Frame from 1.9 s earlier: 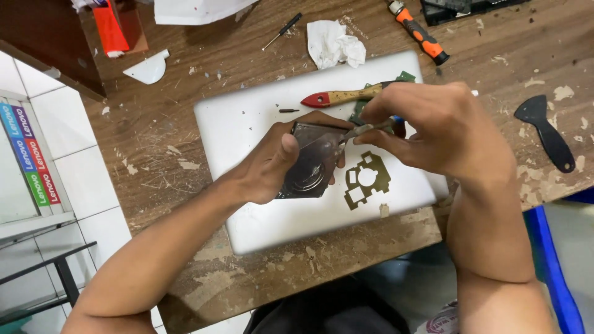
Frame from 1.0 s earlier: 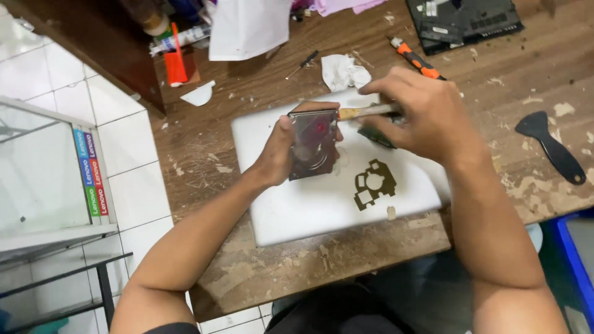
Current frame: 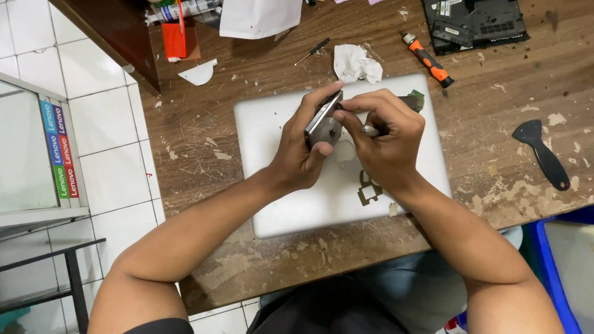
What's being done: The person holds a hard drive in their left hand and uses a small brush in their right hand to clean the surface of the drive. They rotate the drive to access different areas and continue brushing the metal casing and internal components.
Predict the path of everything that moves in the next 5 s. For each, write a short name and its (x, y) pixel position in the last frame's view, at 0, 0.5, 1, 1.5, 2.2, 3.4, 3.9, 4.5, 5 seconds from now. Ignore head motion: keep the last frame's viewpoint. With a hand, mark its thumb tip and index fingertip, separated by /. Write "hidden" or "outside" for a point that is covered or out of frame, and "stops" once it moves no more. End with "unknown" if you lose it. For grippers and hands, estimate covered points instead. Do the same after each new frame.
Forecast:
silver metal hard drive: (325, 122) (322, 120) (313, 118) (326, 133) (302, 98) (250, 100) (234, 127) (233, 135) (235, 138)
blue and silver screwdriver: (371, 131) (360, 133) (379, 121) (406, 113) (374, 131) (317, 154) (321, 178) stops
left hand: (324, 149)/(337, 85) (309, 133)/(337, 84) (283, 119)/(318, 69) (325, 124)/(339, 102) (291, 125)/(297, 50) (212, 122)/(260, 74) (192, 182)/(253, 105) (182, 192)/(254, 113) (187, 196)/(258, 117)
right hand: (337, 112)/(345, 109) (342, 104)/(341, 104) (336, 104)/(351, 80) (370, 107)/(357, 76) (345, 118)/(344, 104) (310, 156)/(309, 144) (302, 178)/(296, 137) (304, 186)/(301, 151) (311, 175)/(293, 171)

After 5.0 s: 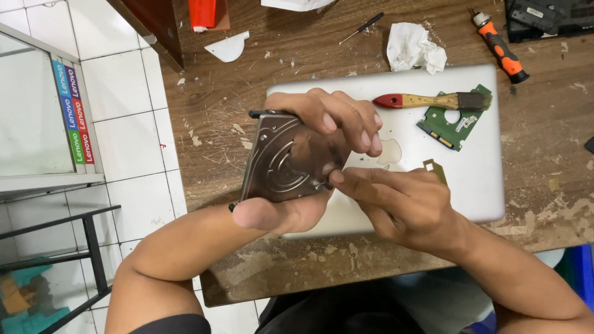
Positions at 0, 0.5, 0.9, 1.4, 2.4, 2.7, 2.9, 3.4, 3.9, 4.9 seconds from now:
silver metal hard drive: (293, 156) (297, 151) (302, 155) (303, 132) (301, 141) (304, 136) (312, 127) (330, 119) (305, 126) (310, 121)
blue and silver screwdriver: (376, 192) (379, 188) (380, 185) (383, 179) (383, 180) (383, 181) (385, 172) (387, 158) (379, 175) (385, 170)
left hand: (232, 228)/(324, 130) (245, 213)/(330, 125) (257, 218)/(337, 128) (238, 185)/(329, 106) (248, 183)/(326, 118) (252, 170)/(335, 117) (267, 156)/(343, 109) (311, 153)/(351, 74) (260, 157)/(328, 100) (267, 138)/(339, 100)
right hand: (356, 183)/(338, 180) (379, 193)/(342, 177) (362, 181)/(337, 173) (360, 178)/(377, 129) (353, 178)/(342, 159) (384, 173)/(339, 166) (364, 168)/(343, 162) (387, 147)/(344, 147) (352, 169)/(352, 131) (370, 158)/(341, 154)

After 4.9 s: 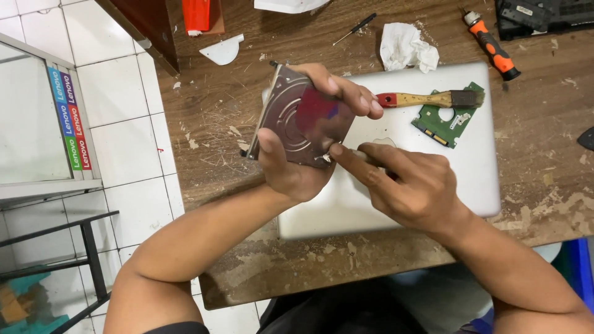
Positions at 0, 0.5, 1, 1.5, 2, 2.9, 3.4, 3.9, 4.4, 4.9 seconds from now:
silver metal hard drive: (302, 117) (331, 114) (314, 106) (305, 118) (298, 118) (349, 105) (312, 101) (307, 97) (304, 105) (300, 107)
blue and silver screwdriver: (379, 165) (380, 149) (380, 154) (377, 173) (378, 166) (380, 155) (384, 174) (376, 166) (365, 166) (372, 174)
left hand: (260, 134)/(330, 96) (338, 147)/(365, 102) (291, 123)/(354, 85) (276, 137)/(333, 97) (273, 138)/(326, 98) (344, 145)/(383, 102) (265, 109)/(338, 82) (256, 95)/(329, 73) (271, 119)/(323, 84) (269, 128)/(326, 85)
right hand: (364, 154)/(335, 151) (366, 144)/(343, 136) (363, 160)/(368, 114) (352, 165)/(342, 143) (358, 163)/(331, 156) (379, 156)/(341, 144) (352, 158)/(338, 139) (348, 154)/(336, 133) (340, 160)/(338, 124) (346, 161)/(334, 140)

